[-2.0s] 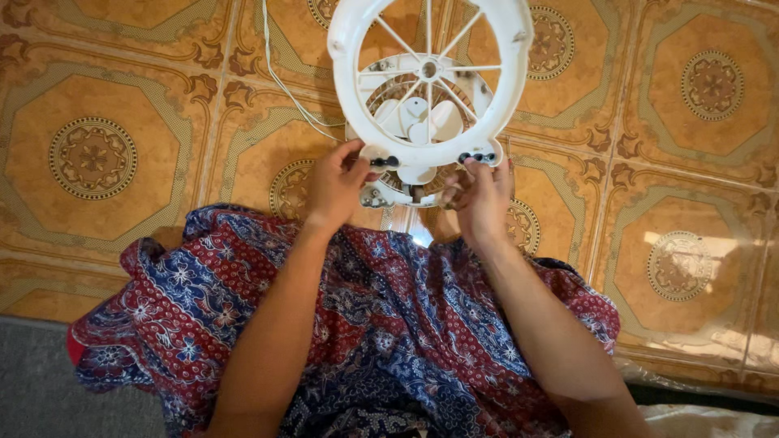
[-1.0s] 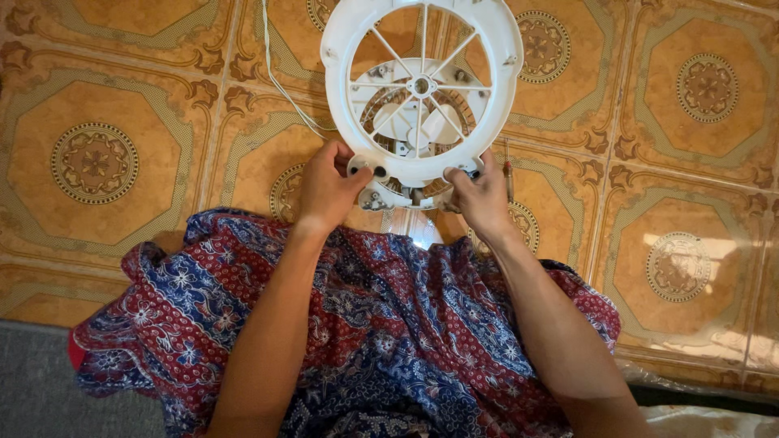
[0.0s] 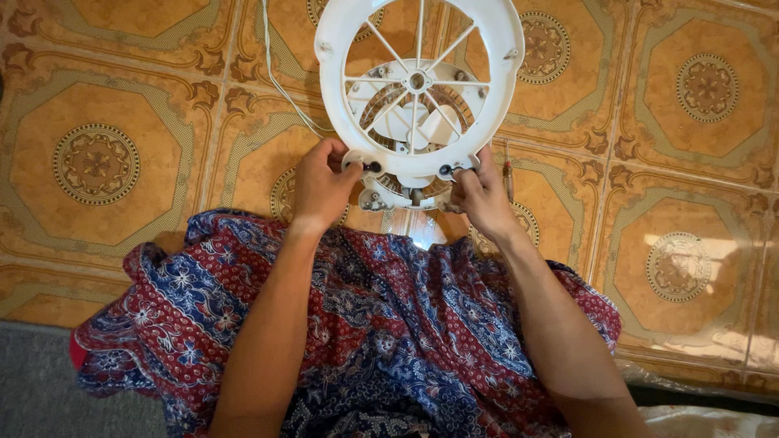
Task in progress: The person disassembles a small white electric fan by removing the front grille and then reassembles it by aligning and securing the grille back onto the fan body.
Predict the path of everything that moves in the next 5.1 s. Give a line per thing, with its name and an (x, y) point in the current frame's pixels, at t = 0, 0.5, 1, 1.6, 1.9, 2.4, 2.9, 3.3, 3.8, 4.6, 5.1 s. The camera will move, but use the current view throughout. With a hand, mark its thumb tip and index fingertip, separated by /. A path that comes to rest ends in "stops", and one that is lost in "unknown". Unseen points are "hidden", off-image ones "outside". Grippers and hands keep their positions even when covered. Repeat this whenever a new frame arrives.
white bear-face front fan grille: (416, 82) (433, 70) (412, 91) (428, 69) (449, 43) (435, 46) (425, 94) (428, 114) (426, 119) stops
left hand: (358, 166)/(353, 161) (370, 142)/(348, 118) (483, 150)/(463, 101) (487, 136)/(478, 78) (477, 119)/(463, 66) (416, 101)/(403, 64) (365, 113)/(368, 91) (374, 128)/(361, 103) (376, 139)/(350, 109) (374, 140)/(348, 116) (373, 138)/(345, 117)
right hand: (462, 175)/(459, 138) (469, 165)/(466, 146) (452, 162)/(444, 152) (437, 179)/(471, 139) (429, 186)/(454, 131) (479, 140)/(489, 108) (488, 134)/(483, 126) (490, 147)/(494, 133) (487, 148)/(490, 127) stops

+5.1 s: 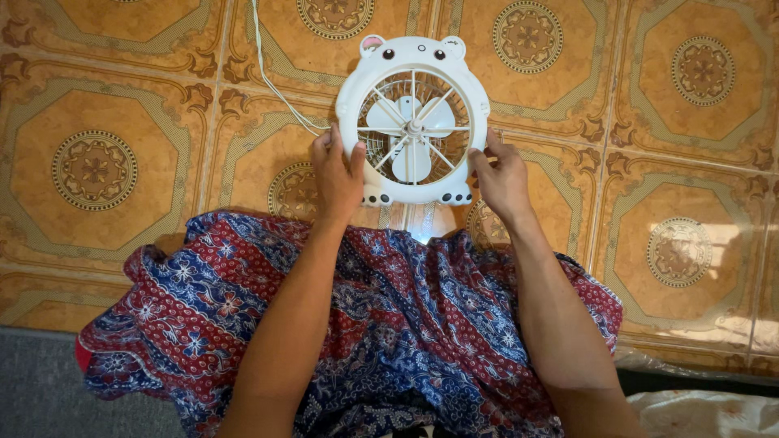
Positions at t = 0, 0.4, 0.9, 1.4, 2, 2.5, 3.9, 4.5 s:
white bear-face front fan grille: (413, 127) (413, 127) (412, 126) (413, 125) (407, 132) (407, 127) (406, 110) (400, 120)
left hand: (362, 145)/(333, 124) (364, 145)/(333, 120) (376, 156)/(329, 122) (374, 154)/(329, 114) (368, 153)/(337, 137) (374, 151)/(334, 130) (379, 151)/(356, 153) (363, 130)/(326, 112)
right hand: (474, 150)/(481, 127) (472, 152)/(479, 124) (436, 171)/(481, 111) (441, 175)/(493, 126) (464, 147)/(461, 159) (455, 152)/(474, 145) (440, 154)/(441, 161) (453, 151)/(441, 163)

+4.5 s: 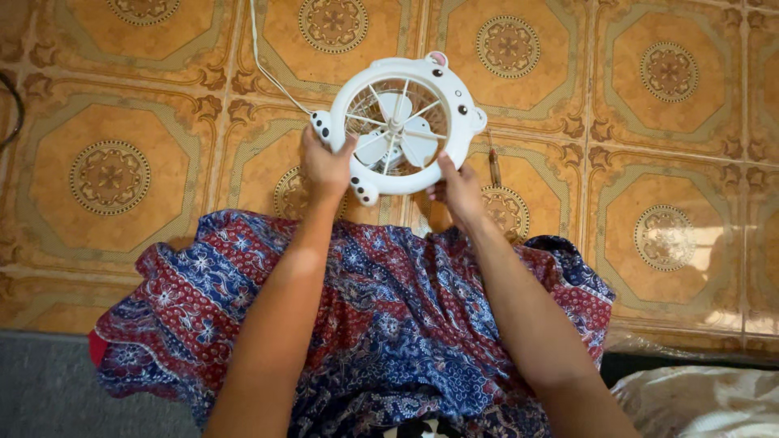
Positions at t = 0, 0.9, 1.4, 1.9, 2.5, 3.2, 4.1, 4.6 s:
white bear-face front fan grille: (393, 127) (391, 124) (389, 123) (384, 120) (376, 119) (379, 120) (372, 119) (383, 122)
white fan body with blades and rear cage: (394, 129) (393, 126) (390, 126) (385, 122) (377, 121) (380, 122) (374, 121) (383, 125)
left hand: (358, 138)/(322, 123) (414, 186)/(421, 159) (373, 186)/(399, 170) (413, 214)/(386, 156) (385, 183)/(383, 155) (379, 206)/(409, 172) (389, 184)/(394, 158) (384, 205)/(389, 171)
right hand: (444, 154)/(434, 166) (458, 148)/(436, 161) (448, 148)/(441, 154) (430, 160)/(417, 162) (415, 169)/(406, 171) (436, 144)/(430, 149) (408, 164)/(404, 175) (432, 146)/(425, 150)

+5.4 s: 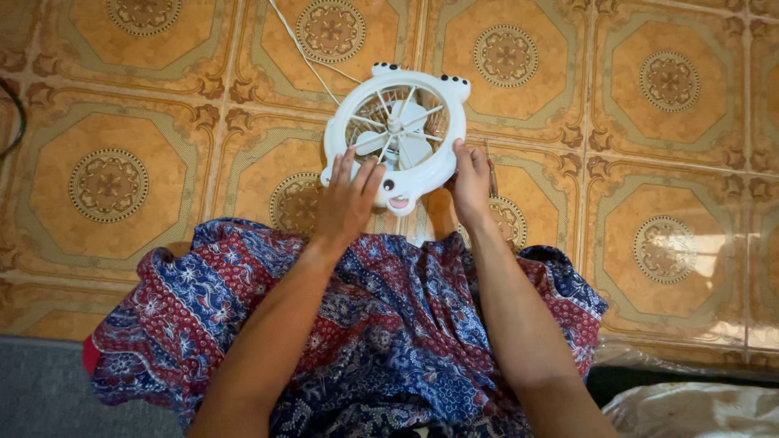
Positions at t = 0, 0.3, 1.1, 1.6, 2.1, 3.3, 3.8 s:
white bear-face front fan grille: (394, 127) (385, 120) (365, 109) (339, 124) (331, 135) (349, 139) (333, 138)
white fan body with blades and rear cage: (397, 130) (390, 125) (404, 116) (389, 118) (383, 119) (378, 110) (381, 112)
small screwdriver: (493, 174) (493, 174) (493, 174) (493, 174) (493, 174) (523, 162) (494, 144)
left hand: (371, 187)/(380, 164) (371, 190)/(367, 153) (373, 167)/(356, 151) (361, 169)/(360, 158) (348, 166)/(349, 155) (350, 160)/(345, 145) (353, 158)/(345, 143)
right hand: (462, 145)/(454, 157) (456, 149)/(447, 153) (412, 177)/(430, 131) (406, 180)/(400, 145) (461, 169)/(466, 152) (486, 179)/(498, 168) (482, 161)/(475, 153)

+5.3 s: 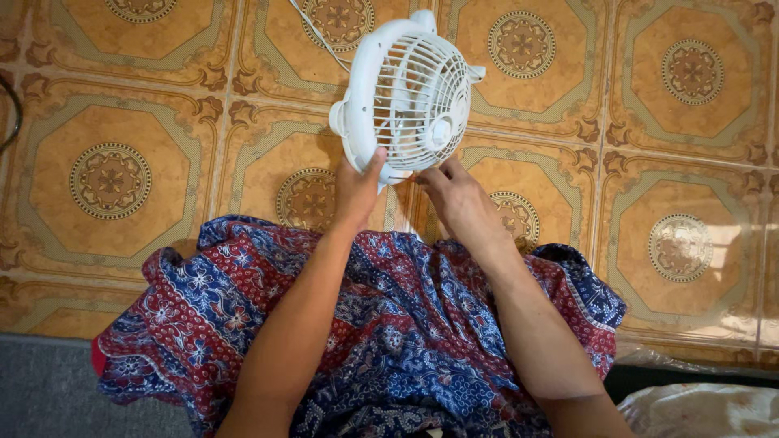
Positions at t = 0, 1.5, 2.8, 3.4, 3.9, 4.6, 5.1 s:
white bear-face front fan grille: (360, 97) (344, 102) stops
right hand: (425, 190)/(422, 175) (417, 189)/(418, 177) (412, 184)/(419, 176) (412, 179)/(422, 178) stops

